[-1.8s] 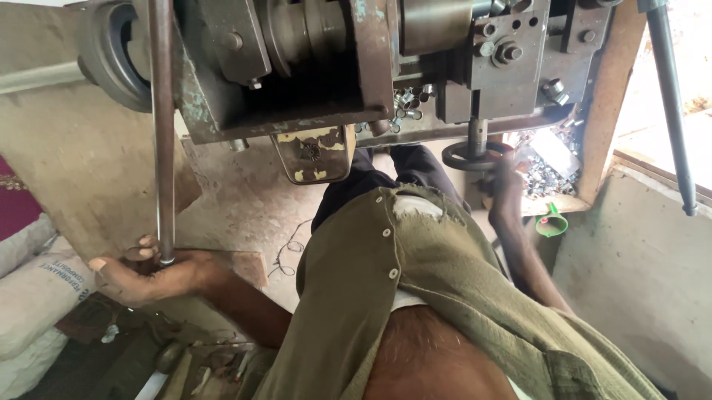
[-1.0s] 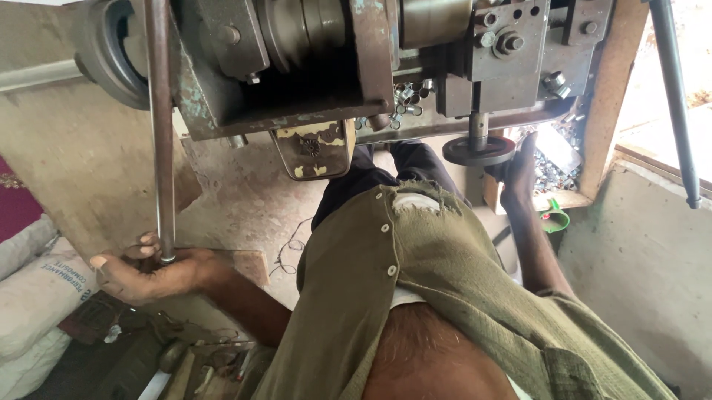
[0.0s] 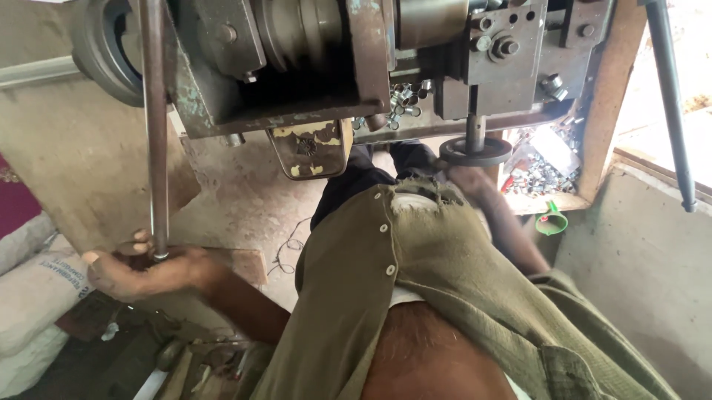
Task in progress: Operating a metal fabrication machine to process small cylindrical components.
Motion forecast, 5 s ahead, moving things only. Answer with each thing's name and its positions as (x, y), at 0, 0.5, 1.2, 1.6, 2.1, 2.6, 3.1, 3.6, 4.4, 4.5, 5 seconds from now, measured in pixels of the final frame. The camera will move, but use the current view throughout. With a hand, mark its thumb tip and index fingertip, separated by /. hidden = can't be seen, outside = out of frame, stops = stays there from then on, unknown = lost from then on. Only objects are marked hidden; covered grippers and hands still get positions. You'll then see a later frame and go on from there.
long steel lever with knob: (157, 128) (157, 132) (164, 129) (166, 130) (164, 132) (160, 133) (163, 129) (164, 126) (168, 107) (168, 110) (190, 99)
cross slide with tool post: (504, 57) (499, 62) (510, 60) (509, 61) (499, 57) (501, 62) (511, 58) (515, 56) (517, 42) (510, 44) (492, 36)
left hand: (123, 259)/(103, 247) (115, 269)/(103, 246) (135, 246)/(104, 257) (139, 236)/(100, 261) (150, 245)/(120, 260) (135, 240)/(98, 261) (145, 241)/(105, 262) (138, 239)/(106, 258) (102, 240)/(118, 229) (105, 242)/(128, 234) (171, 217)/(182, 215)
right hand: (444, 160)/(439, 159) (458, 163)/(456, 165) (539, 141)/(496, 148) (454, 161)/(451, 165) (439, 168)/(433, 171) (483, 179)/(475, 178) (533, 145)/(502, 144) (542, 137)/(498, 145) (495, 151)/(490, 143) (483, 173)/(472, 168) (451, 158)/(439, 145)

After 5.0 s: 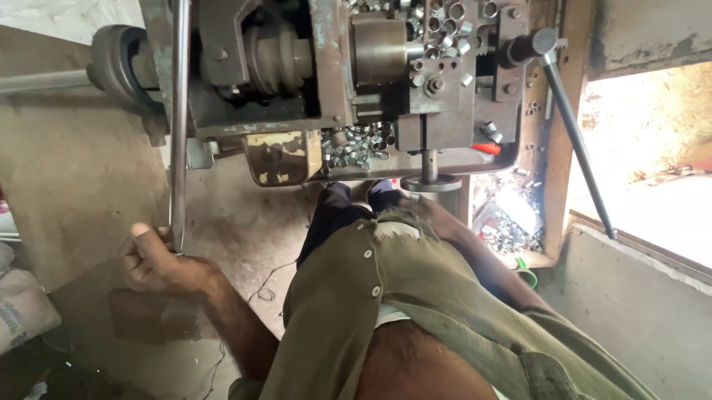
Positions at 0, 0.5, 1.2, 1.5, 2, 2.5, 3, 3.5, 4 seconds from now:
long steel lever with knob: (179, 128) (181, 119) (186, 122) (195, 126) stops
lathe handwheel: (431, 183) (414, 186) stops
cross slide with tool post: (435, 93) (414, 98) stops
shiny metal ring: (488, 128) (488, 128) (470, 126) (474, 143) (456, 97) (434, 40) (433, 30) (414, 79) (415, 95)
left hand: (140, 232)/(151, 233) (207, 204)/(190, 185) (216, 201)/(192, 181) (221, 198)/(197, 178) (222, 200)/(198, 178) (224, 201)/(198, 182) (220, 201)/(196, 184) (223, 198)/(200, 183) (223, 203)/(201, 186)
right hand: (417, 206)/(406, 196) (464, 174)/(476, 170) (460, 127)/(470, 108) (466, 139)/(478, 122) (398, 146)/(405, 130) (449, 30)/(442, 22) (437, 28)/(440, 23) (421, 75)/(439, 61) (462, 83)/(494, 37)

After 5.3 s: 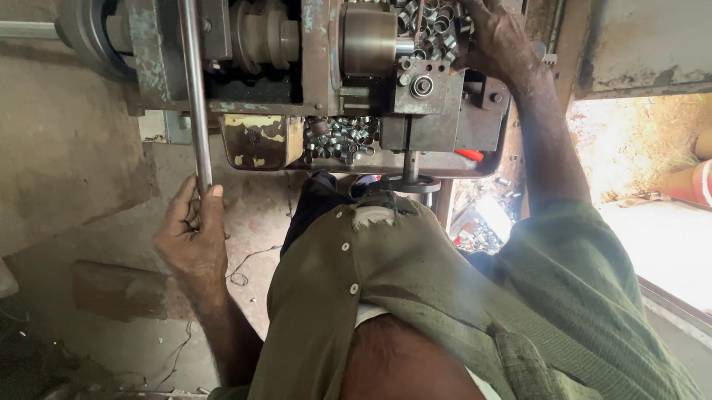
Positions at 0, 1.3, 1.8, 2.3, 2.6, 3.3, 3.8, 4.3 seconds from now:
long steel lever with knob: (197, 106) (204, 120) (208, 124) (210, 122) (206, 119) (194, 110) (186, 97) (178, 84)
pile of cut metal rings: (438, 31) (414, 44) (418, 49) hidden hidden hidden hidden hidden
left hand: (218, 192)/(197, 178) (224, 196)/(204, 178) (229, 198)/(208, 180) (229, 197)/(208, 180) (227, 197)/(204, 180) (214, 203)/(197, 186) (209, 203)/(191, 187) (203, 195)/(189, 183)
right hand: (453, 69)/outside (430, 59)/(434, 26) (439, 41)/(435, 21) (429, 47)/(422, 37) (436, 27)/(431, 21) (476, 10)/(466, 13) (453, 22)/outside (463, 65)/(450, 73)

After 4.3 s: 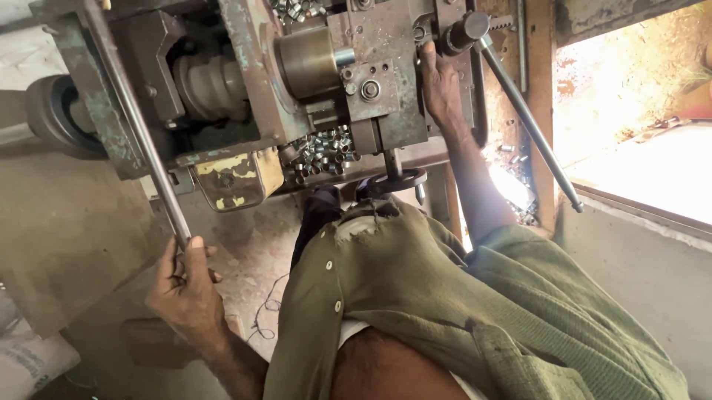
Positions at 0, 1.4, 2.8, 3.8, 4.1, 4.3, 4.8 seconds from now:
long steel lever with knob: (145, 144) (143, 167) stops
left hand: (196, 239)/(183, 230) (197, 224)/(162, 216) (394, 261)/(401, 252) (464, 341)/(471, 327) (299, 235)/(306, 225) (261, 266)/(261, 257) (256, 264)/(259, 256)
right hand: (426, 47)/(419, 57) (405, 94)/(427, 104) (394, 135)/(403, 131) (503, 108)/(527, 85) (444, 165)/(464, 147) (416, 229)/(429, 226) (405, 250)/(399, 253)

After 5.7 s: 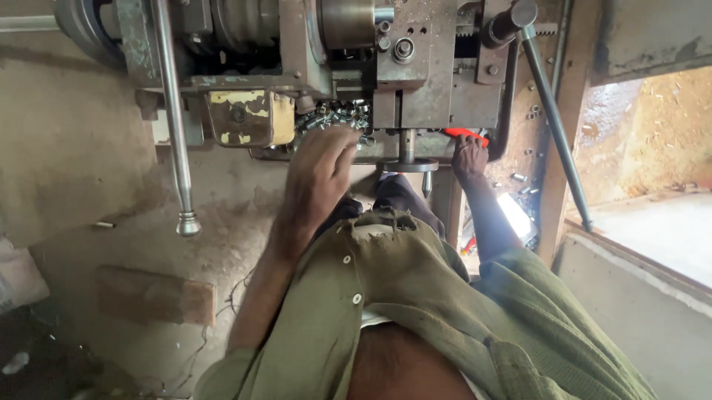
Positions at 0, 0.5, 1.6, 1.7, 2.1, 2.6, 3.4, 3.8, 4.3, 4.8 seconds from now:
red plastic handle: (466, 136) (467, 137) (429, 198) (420, 202) (400, 220) (403, 244) (387, 218) (379, 227) (374, 227) (379, 231)
shiny metal ring: (404, 48) hidden (351, 152) (345, 162) (339, 165) (348, 168) (373, 161) (372, 167) (368, 169) (373, 172)
left hand: (354, 147)/(356, 135) (390, 59)/(416, 29) (336, 166)/(348, 161) (329, 174)/(342, 171) (322, 170)/(339, 179) (335, 178)/(348, 169) (375, 182)/(364, 139) (375, 183)/(370, 151) (361, 173)/(371, 156) (365, 176)/(375, 158)
right hand: (460, 153)/(460, 140) (461, 144)/(467, 128) (474, 151)/(490, 146) (471, 150)/(487, 146) (467, 157)/(482, 152) (482, 164)/(507, 154) (443, 184)/(481, 155) (433, 193)/(470, 169) (427, 194)/(454, 184) (434, 194)/(459, 185)

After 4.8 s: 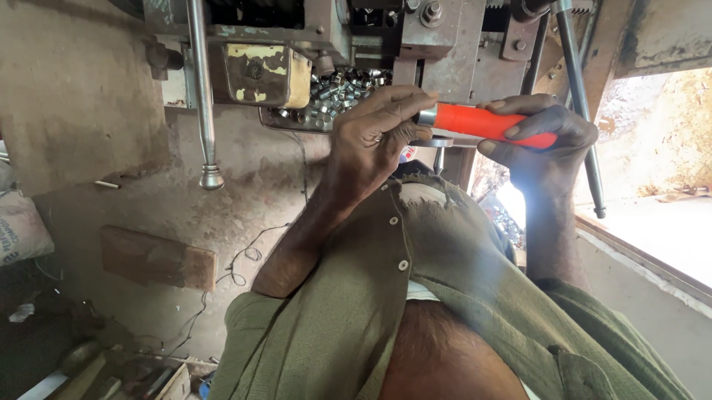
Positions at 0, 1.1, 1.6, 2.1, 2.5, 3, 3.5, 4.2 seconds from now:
red plastic handle: (493, 126) (433, 134) (427, 121) (431, 122) (439, 123) (455, 120) stops
shiny metal ring: (427, 114) (445, 131) (410, 103) (402, 97) (361, 82) (404, 106) (414, 112) (406, 115)
left hand: (417, 118)/(433, 98) (448, 155)/(419, 77) (415, 121)/(392, 58) (404, 111)/(380, 54) (382, 107)/(328, 44) (404, 116)/(356, 61) (411, 126)/(414, 95) (414, 132)/(414, 104)
right hand: (482, 147)/(512, 138) (429, 148)/(429, 122) (428, 143)/(431, 112) (431, 144)/(436, 111) (443, 147)/(452, 114) (461, 142)/(474, 118) (457, 143)/(469, 120) (456, 144)/(465, 122)

